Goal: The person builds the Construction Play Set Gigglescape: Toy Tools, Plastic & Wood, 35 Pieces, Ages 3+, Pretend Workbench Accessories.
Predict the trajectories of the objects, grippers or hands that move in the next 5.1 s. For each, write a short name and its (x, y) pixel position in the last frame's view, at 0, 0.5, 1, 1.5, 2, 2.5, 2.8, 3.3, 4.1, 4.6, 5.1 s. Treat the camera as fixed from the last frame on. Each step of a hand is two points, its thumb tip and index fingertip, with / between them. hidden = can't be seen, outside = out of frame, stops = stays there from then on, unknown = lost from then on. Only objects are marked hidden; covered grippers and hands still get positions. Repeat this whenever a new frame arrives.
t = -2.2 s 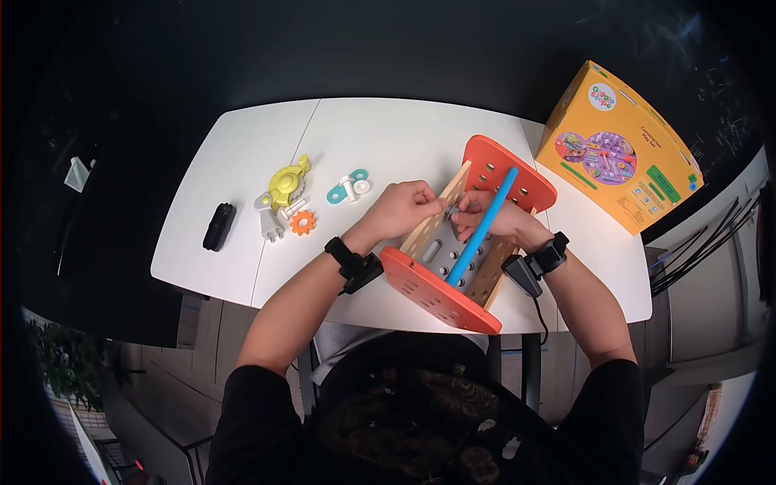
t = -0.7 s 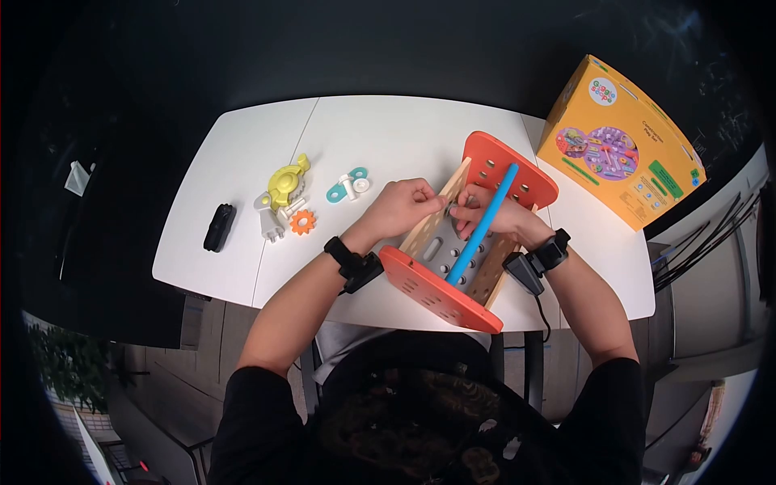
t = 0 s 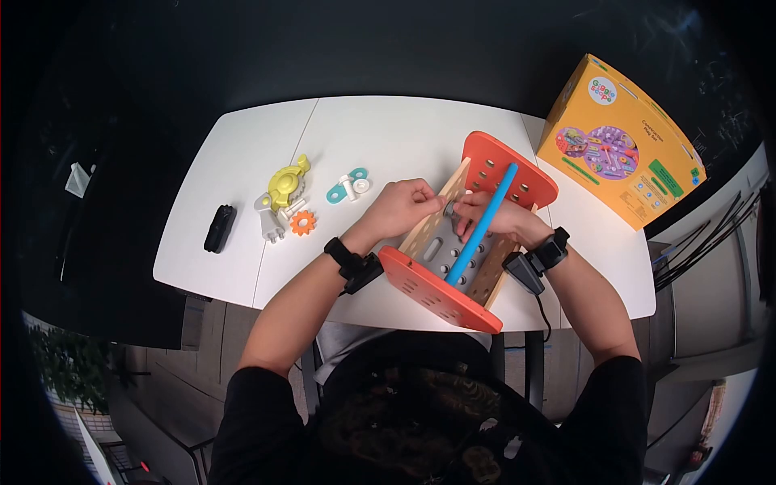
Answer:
wooden toy toolbox with red ends: (467, 236) (467, 236) (467, 236) (467, 236) (466, 236) (465, 236) (462, 232) (442, 221) (454, 171) (465, 181) (471, 188)
gray toy bolt: hidden hidden hidden hidden hidden hidden hidden hidden (481, 116) (497, 178) (503, 211)
left hand: (442, 198)/(431, 202) (443, 198)/(433, 203) (442, 198)/(432, 203) (442, 199)/(432, 203) (440, 199)/(431, 202) (396, 245)/(403, 238) (382, 258)/(390, 243) (351, 201)/(361, 220) (334, 145)/(368, 160) (377, 188)/(378, 162) (394, 222)/(393, 180)
right hand: (451, 202)/(459, 217) (451, 199)/(457, 212) (453, 196)/(454, 212) (451, 197)/(453, 211) (447, 201)/(454, 218) (523, 191)/(517, 185) (546, 170)/(540, 158) (535, 182)/(517, 192) (573, 151)/(539, 146) (547, 228)/(543, 177) (536, 245)/(542, 200)

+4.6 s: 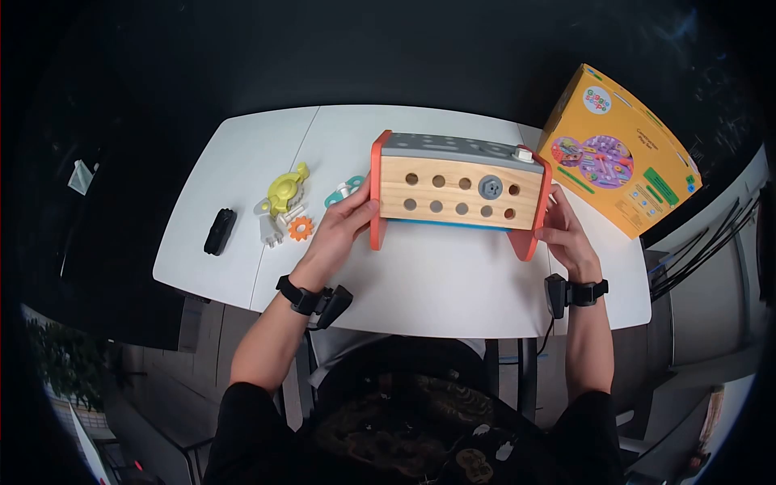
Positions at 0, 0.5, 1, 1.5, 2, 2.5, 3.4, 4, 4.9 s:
gray toy bolt: (490, 187) (495, 219) (491, 225) stops
orange toy gear: (301, 228) (301, 228) (301, 228) (301, 228) (301, 228) (301, 228) (301, 232) (323, 228) (444, 243)
white round-headed peg: (292, 213) (292, 213) (292, 213) (292, 213) hidden hidden (278, 223) (318, 235) (445, 241)
left hand: (372, 196)/(374, 171) (389, 229)/(388, 188) (388, 231)/(392, 189) (363, 223)/(370, 204) (323, 201)/(325, 192) (288, 212)/(286, 211) (282, 221)/(275, 210) (328, 242)/(307, 223) (441, 259)/(450, 192)
right hand: (538, 237)/(535, 186) (528, 253)/(534, 208) (523, 253)/(530, 214) (532, 233)/(540, 207) (533, 227)/(545, 196) (490, 238)/(499, 203) (306, 238)/(312, 225) (329, 240)/(331, 217) (444, 252)/(453, 238)

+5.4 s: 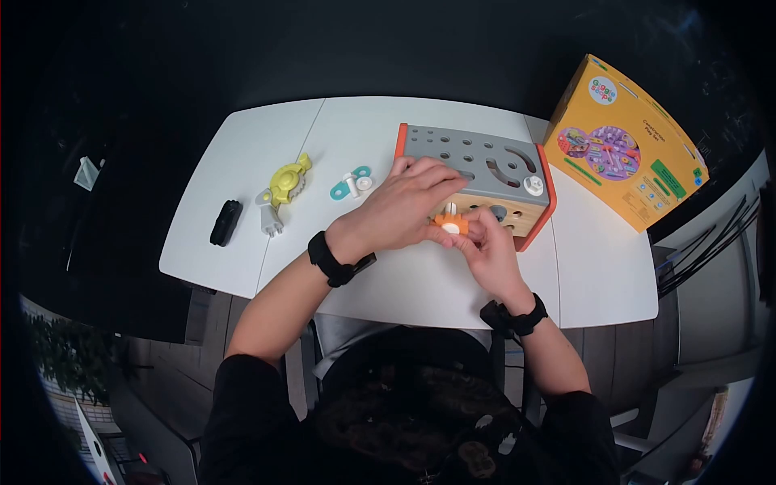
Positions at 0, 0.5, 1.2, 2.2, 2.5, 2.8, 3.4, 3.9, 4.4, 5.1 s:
wooden toy toolbox with red ends: (475, 182) (474, 181) (473, 179) (464, 185) (461, 188) (458, 194) (455, 197) (455, 197) (454, 198) (463, 201)
gray toy bolt: (498, 212) (498, 212) hidden (495, 215) (495, 220) (495, 223) (493, 225) (492, 225) (493, 225) (514, 218)
orange toy gear: (451, 223) (458, 216) (456, 210) (450, 213) (450, 221) (451, 227) (448, 231) (447, 231) (448, 231) (475, 231)
white round-headed peg: (451, 226) (453, 220) (450, 217) (451, 223) (452, 231) (453, 237) (450, 241) (450, 241) (451, 240) (480, 239)
yellow-green toy circular saw: (284, 187) (284, 187) (284, 187) (284, 187) (284, 185) (295, 137) (412, 114) (407, 129) (409, 136) (443, 145)
left hand: (448, 244)/(464, 181) (459, 231)/(470, 179) (454, 222)/(468, 179) (285, 189)/(263, 173) (279, 201)/(262, 188) (289, 161)/(273, 147) (384, 120)/(387, 87) (392, 130)/(395, 100) (391, 137)/(391, 115) (340, 182)/(359, 168)
right hand: (451, 232)/(460, 220) (463, 228)/(462, 210) (488, 225)/(489, 207) (526, 177)/(521, 160) (524, 179)/(517, 161) (521, 181)/(513, 161) (517, 181)/(510, 163) (518, 183)/(509, 163) (519, 182)/(510, 163) (532, 173)/(519, 155)

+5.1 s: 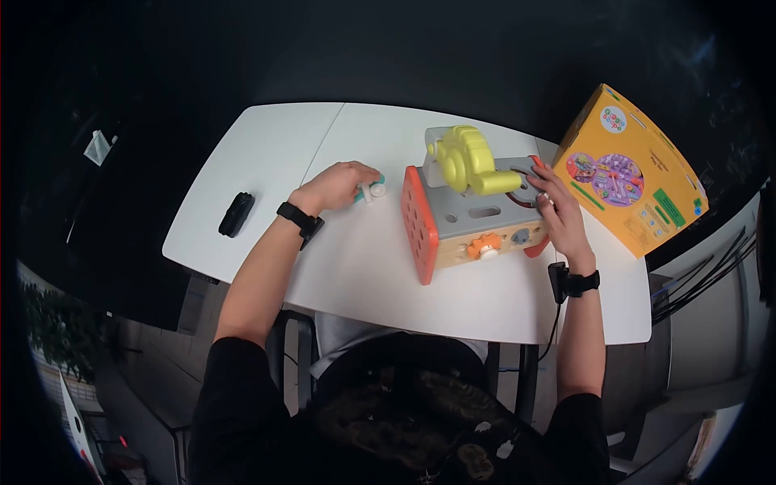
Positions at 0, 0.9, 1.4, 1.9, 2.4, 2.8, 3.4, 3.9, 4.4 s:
gray toy bolt: (521, 235) (525, 236) (514, 241) (512, 236) (501, 190) (493, 187) stops
orange toy gear: (484, 245) (490, 247) (475, 248) (470, 241) (453, 188) (449, 184) stops
white round-headed peg: (489, 252) (495, 254) (478, 255) (474, 250) (455, 178) (450, 175) stops
yellow-green toy circular saw: (463, 160) (474, 162) (451, 158) (441, 139) (417, 125) (418, 142) stops
white threaded toy bolt: (366, 193) (393, 199) (400, 192) (402, 202) (403, 211) (404, 219) stops
white toy nut: (377, 189) (377, 189) (377, 189) (377, 189) (377, 189) (377, 189) (377, 189) (379, 186) (385, 208)
left hand: (357, 185)/(376, 174) (386, 206)/(388, 194) (399, 219)/(401, 180) (410, 263)/(408, 172) (389, 191)/(389, 173) (381, 174)/(382, 212) (363, 186)/(364, 176) (376, 189)/(381, 183) (379, 215)/(372, 203)
right hand: (542, 193)/(531, 176) (546, 195)/(534, 177) (539, 209)/(544, 172) (534, 223)/(534, 194) (544, 189)/(524, 203) (539, 188)/(519, 201) (536, 190)/(524, 202) (544, 198)/(546, 175) (437, 248)/(434, 217)

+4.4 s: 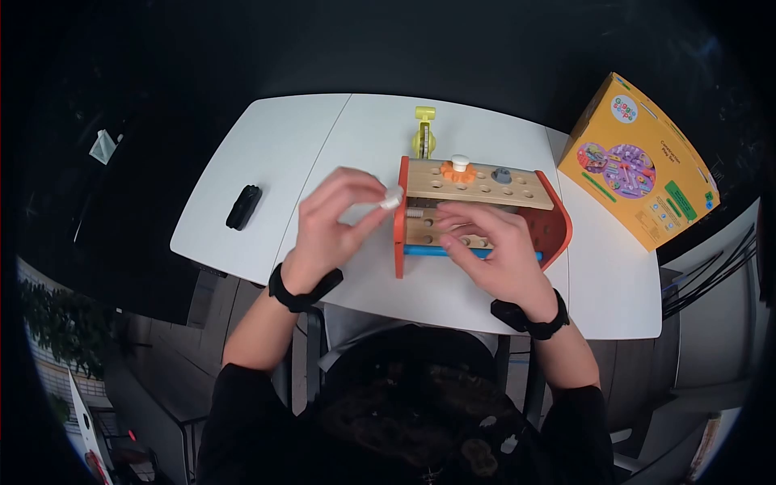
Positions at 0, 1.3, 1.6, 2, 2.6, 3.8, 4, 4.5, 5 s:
white toy nut: (392, 198) (426, 214) stops
left hand: (386, 205)/(378, 192) (390, 211)/(393, 203) stops
right hand: (445, 238)/(442, 206) (432, 216)/(431, 203) (428, 215)/(427, 206) (429, 217)/(426, 207) (429, 218)/(427, 208) stops

